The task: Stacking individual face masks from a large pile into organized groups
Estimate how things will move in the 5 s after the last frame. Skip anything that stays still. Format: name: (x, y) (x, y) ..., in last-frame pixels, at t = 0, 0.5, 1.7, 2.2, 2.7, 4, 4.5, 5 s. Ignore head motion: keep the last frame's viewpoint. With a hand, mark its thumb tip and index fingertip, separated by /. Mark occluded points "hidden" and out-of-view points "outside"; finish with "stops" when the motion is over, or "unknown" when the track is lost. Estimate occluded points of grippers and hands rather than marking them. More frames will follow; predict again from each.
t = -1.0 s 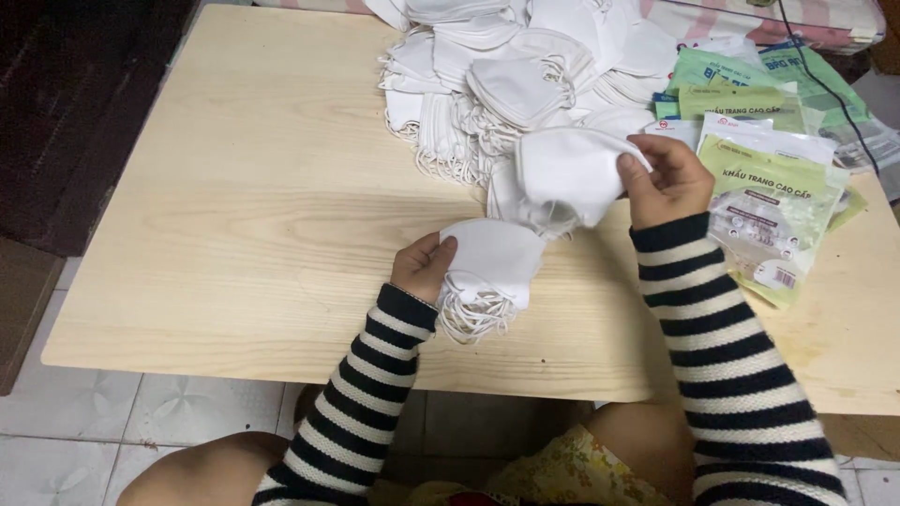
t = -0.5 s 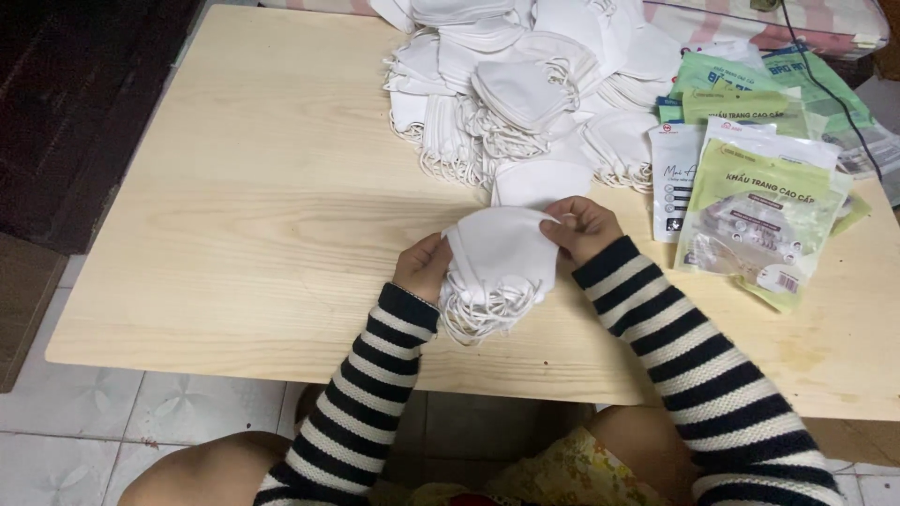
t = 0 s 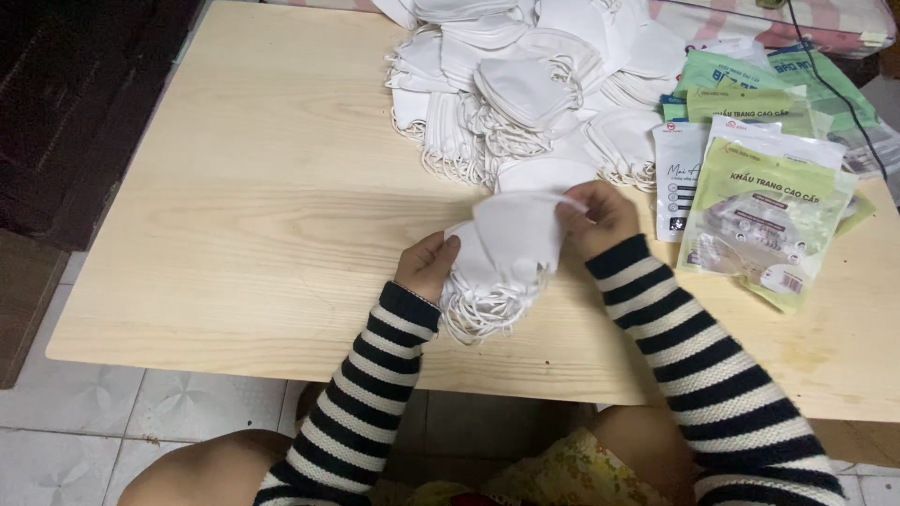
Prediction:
white face mask: (520, 229) (498, 251) (496, 250) hidden hidden hidden hidden hidden
white face mask: (541, 174) (541, 174) (575, 174) (507, 244) (500, 246) (499, 253) (505, 257) hidden
white face mask: hidden hidden hidden (535, 186) (535, 186) (535, 186) (539, 194) (530, 227)
left hand: (456, 240)/(464, 235) (459, 234)/(469, 233) (463, 241)/(468, 234) (455, 236)/(466, 237) (454, 232)/(466, 235) (469, 248)/(468, 229) (470, 259)/(479, 243) (448, 224)/(477, 243)
right hand: (562, 200)/(568, 190) (532, 228)/(539, 219) (614, 165)/(626, 157) (543, 224)/(549, 216) (534, 229)/(539, 223) (552, 209)/(556, 194) (570, 188)/(583, 179) (560, 204)/(568, 188)

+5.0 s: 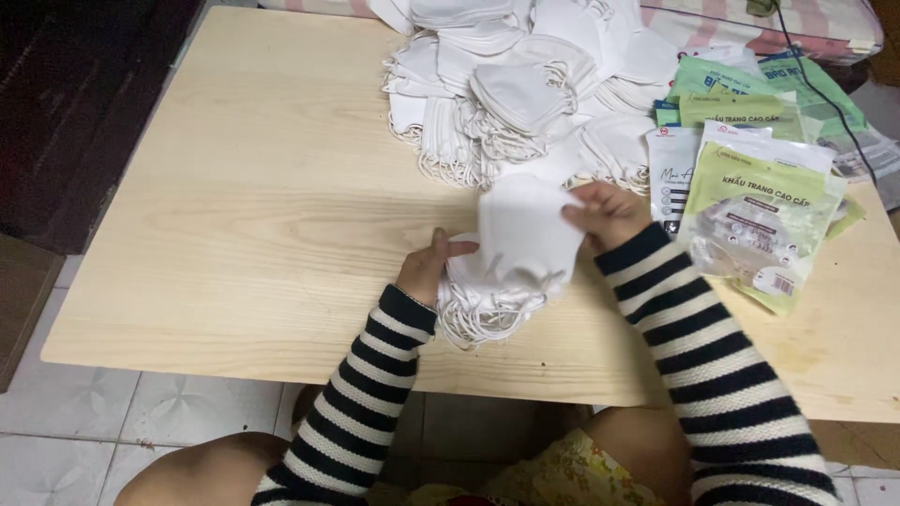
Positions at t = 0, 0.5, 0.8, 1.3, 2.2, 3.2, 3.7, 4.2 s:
stack of white face masks: (485, 292) (481, 289) (487, 291) (488, 290) (535, 196) (497, 180) stops
white face mask: (527, 231) (527, 231) (511, 250) (473, 243) (450, 242) (440, 238) (449, 268) (453, 268)
white face mask: hidden hidden hidden hidden hidden (547, 219) (505, 250) (516, 222)
left hand: (446, 228)/(475, 247) (460, 243)/(461, 234) (455, 246)/(454, 231) (421, 223)/(422, 213) (417, 226)/(413, 218) (408, 228)/(418, 218) (445, 233)/(463, 229) (446, 233)/(463, 231)
right hand: (557, 208)/(564, 192) (563, 208)/(568, 195) (542, 224)/(548, 212) (522, 225)/(531, 208) (532, 208)/(563, 149) (562, 220)/(571, 185) (516, 246)/(524, 225) (525, 222)/(539, 204)

